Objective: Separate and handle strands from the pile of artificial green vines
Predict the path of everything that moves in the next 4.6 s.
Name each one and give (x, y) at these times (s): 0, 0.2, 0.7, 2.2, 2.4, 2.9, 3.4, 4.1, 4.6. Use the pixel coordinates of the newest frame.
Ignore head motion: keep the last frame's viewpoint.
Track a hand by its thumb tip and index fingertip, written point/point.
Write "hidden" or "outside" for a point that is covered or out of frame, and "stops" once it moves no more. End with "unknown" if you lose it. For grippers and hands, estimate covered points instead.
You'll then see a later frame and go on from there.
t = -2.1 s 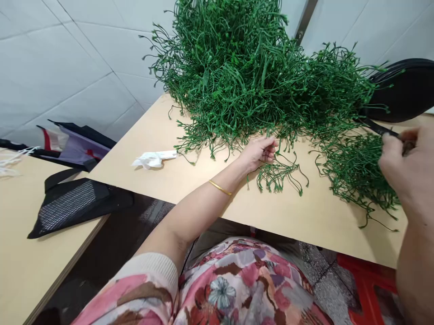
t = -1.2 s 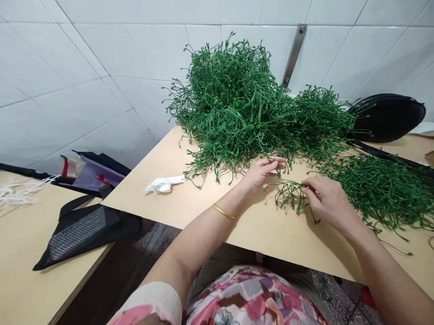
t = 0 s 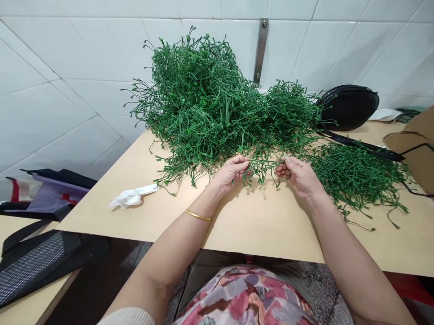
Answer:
small tangled bunch of green vine strands: (262, 170) (262, 171) (266, 175) (259, 170) (260, 168) (263, 167) (260, 170) (258, 171) (254, 177)
left hand: (252, 164)/(247, 162) (252, 165)/(248, 165) (254, 167)/(252, 168) (256, 168)/(257, 167) (258, 171)/(258, 172) (249, 156)/(242, 173) (257, 163)/(251, 176) (260, 166)/(253, 176) (254, 173)/(248, 175)
right hand: (284, 158)/(281, 164) (283, 162)/(280, 163) (287, 159)/(283, 163) (254, 181)/(262, 179) (257, 178)/(263, 180) (272, 164)/(274, 178) (268, 173)/(268, 176) (264, 176)/(267, 179) (258, 184)/(256, 176)

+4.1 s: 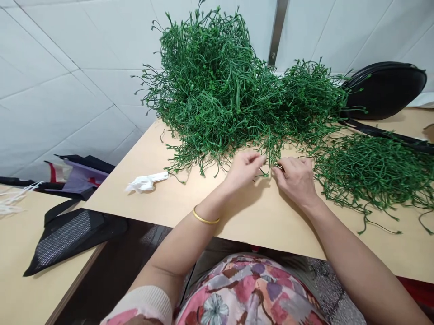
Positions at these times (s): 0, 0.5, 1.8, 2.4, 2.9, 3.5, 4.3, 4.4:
small tangled bunch of green vine strands: (269, 162) (264, 168) (264, 176) (263, 175) (261, 173) (261, 169) (253, 173) (254, 173)
left hand: (272, 157)/(263, 167) (265, 164)/(258, 166) (271, 168)/(260, 171) (268, 157)/(262, 166) (263, 158)/(258, 165) (266, 160)/(257, 164) (263, 155)/(252, 159) (264, 157)/(254, 160)
right hand: (275, 167)/(278, 171) (269, 176)/(267, 167) (267, 176)/(268, 170) (268, 173)/(268, 178) (262, 175)/(268, 181) (264, 173)/(266, 180) (302, 171)/(301, 177) (347, 151)/(348, 152)

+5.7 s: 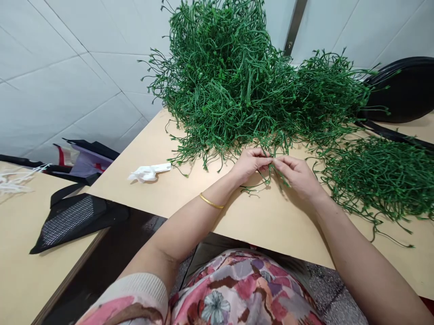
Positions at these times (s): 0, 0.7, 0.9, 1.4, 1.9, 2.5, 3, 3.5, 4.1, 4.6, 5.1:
small tangled bunch of green vine strands: (267, 173) (260, 174) (261, 175) (262, 170) (266, 169) (268, 173) (266, 170) (270, 174) (272, 172) (277, 168) (267, 168)
single green vine strand: (283, 179) (300, 175) hidden hidden hidden hidden hidden hidden hidden hidden hidden
left hand: (274, 161)/(268, 160) (271, 156)/(264, 156) (273, 161)/(266, 161) (271, 162)/(266, 159) (273, 159)/(271, 159) (275, 167)/(275, 166) (276, 164)/(272, 161) (278, 154)/(273, 158) (278, 162)/(274, 164) (277, 165)/(274, 167) (266, 158)/(264, 159)
right hand: (274, 161)/(270, 169) (312, 168)/(313, 177) (379, 157)/(388, 162) (282, 161)/(274, 160) (288, 160)/(280, 159) (277, 163)/(272, 163) (274, 163)/(270, 165) (275, 156)/(278, 168) (280, 157)/(284, 168) (278, 157)/(288, 170) (294, 149)/(293, 166)

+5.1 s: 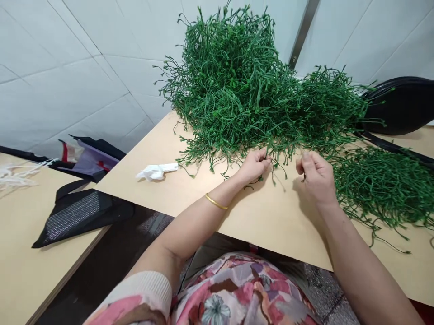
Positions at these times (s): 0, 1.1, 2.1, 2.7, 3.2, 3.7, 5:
small tangled bunch of green vine strands: (271, 172) (272, 177) (270, 183) (273, 181) (277, 175) stops
single green vine strand: hidden hidden (316, 165) (331, 153) hidden hidden hidden
left hand: (270, 162)/(268, 163) (282, 169)/(275, 168) (287, 173)/(278, 173) (284, 167)/(288, 173) (288, 166)/(280, 172) (281, 167)/(271, 166) (279, 175)/(274, 171)
right hand: (299, 154)/(297, 170) (280, 160)/(282, 169) (290, 154)/(289, 166) (347, 151)/(337, 150) (290, 162)/(289, 171) (301, 152)/(296, 153) (292, 163)/(292, 161)

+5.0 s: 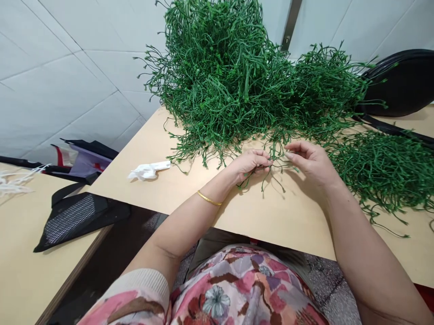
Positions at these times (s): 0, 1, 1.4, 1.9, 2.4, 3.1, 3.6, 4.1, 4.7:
left hand: (273, 166)/(268, 163) (270, 163)/(264, 156) (271, 167)/(269, 160) (271, 166)/(268, 162) (273, 167)/(267, 163) (275, 162)/(266, 163) (275, 155)/(267, 163) stops
right hand: (286, 153)/(286, 151) (276, 165)/(269, 164) (274, 166)/(275, 168) (266, 169)/(276, 170) (271, 171)/(274, 174) (275, 170)/(275, 176) (272, 162)/(276, 173) (272, 164)/(267, 171) (270, 161)/(270, 168)

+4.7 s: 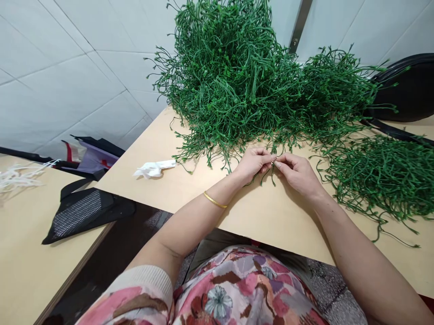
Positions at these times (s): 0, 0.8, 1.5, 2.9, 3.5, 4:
small tangled bunch of green vine strands: (271, 168) (273, 165) (264, 164) (262, 159) (276, 160) (279, 166)
left hand: (281, 154)/(269, 160) (278, 155)/(271, 160) (272, 149)/(264, 154) (269, 148)/(263, 149) (276, 164)/(274, 159) (278, 163)/(273, 162)
right hand: (275, 163)/(275, 170) (274, 163)/(274, 169) (297, 151)/(295, 153) (341, 150)/(345, 157) (281, 159)/(280, 157) (287, 159)/(285, 163)

